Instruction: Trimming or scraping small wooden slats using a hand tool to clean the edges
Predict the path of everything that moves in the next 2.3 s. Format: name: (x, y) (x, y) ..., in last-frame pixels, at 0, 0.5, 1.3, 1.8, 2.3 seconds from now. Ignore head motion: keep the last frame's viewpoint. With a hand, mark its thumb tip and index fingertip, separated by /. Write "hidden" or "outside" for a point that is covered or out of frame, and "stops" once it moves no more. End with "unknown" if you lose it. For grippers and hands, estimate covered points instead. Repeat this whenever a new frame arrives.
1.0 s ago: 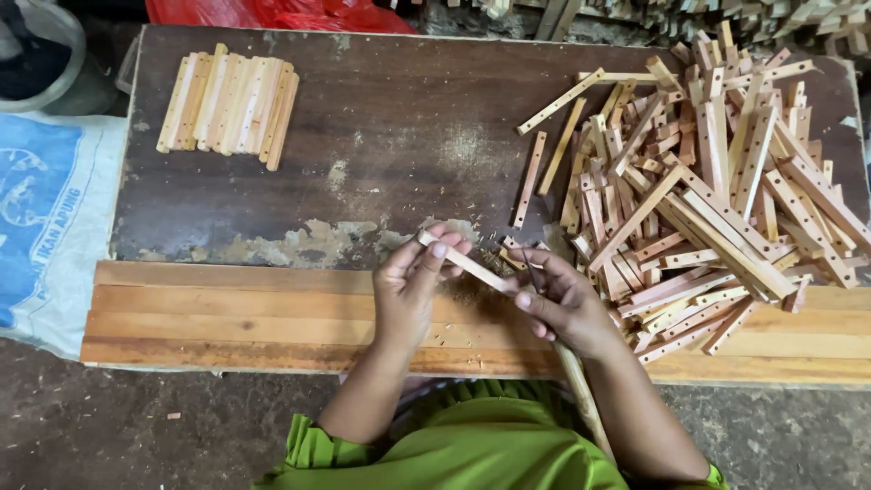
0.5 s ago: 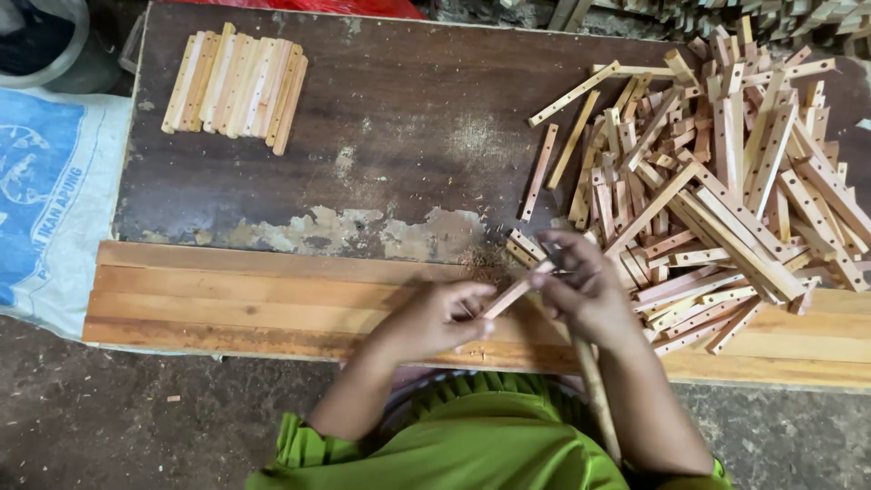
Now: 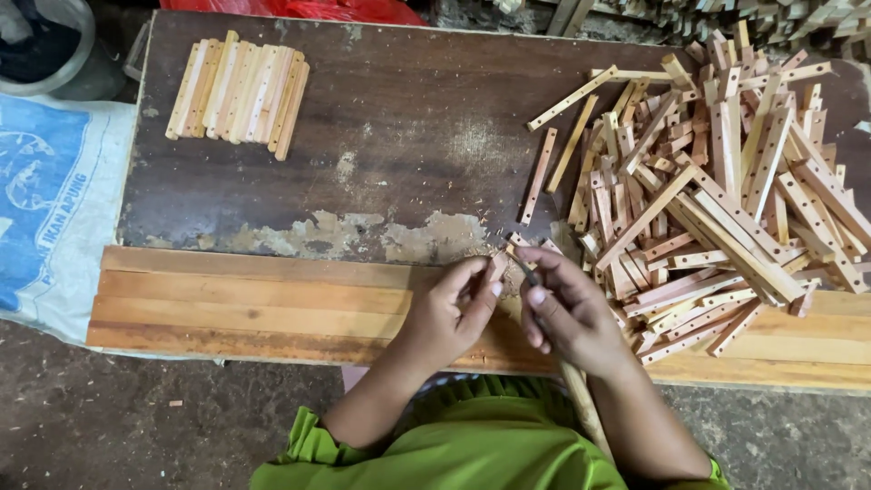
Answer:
small drilled wooden slat: (493, 272) (498, 288) (500, 291) (491, 279) (493, 287)
carving knife with long wooden handle: (569, 365) (562, 375) (559, 370) (560, 377) (557, 380)
left hand: (500, 289)/(499, 263) (490, 288)/(500, 264) (498, 286)/(499, 265) (490, 283)/(498, 276) (496, 287)/(492, 282)
right hand: (535, 294)/(520, 253) (518, 304)/(506, 265) (521, 298)/(506, 263) (527, 308)/(507, 266) (515, 314)/(499, 274)

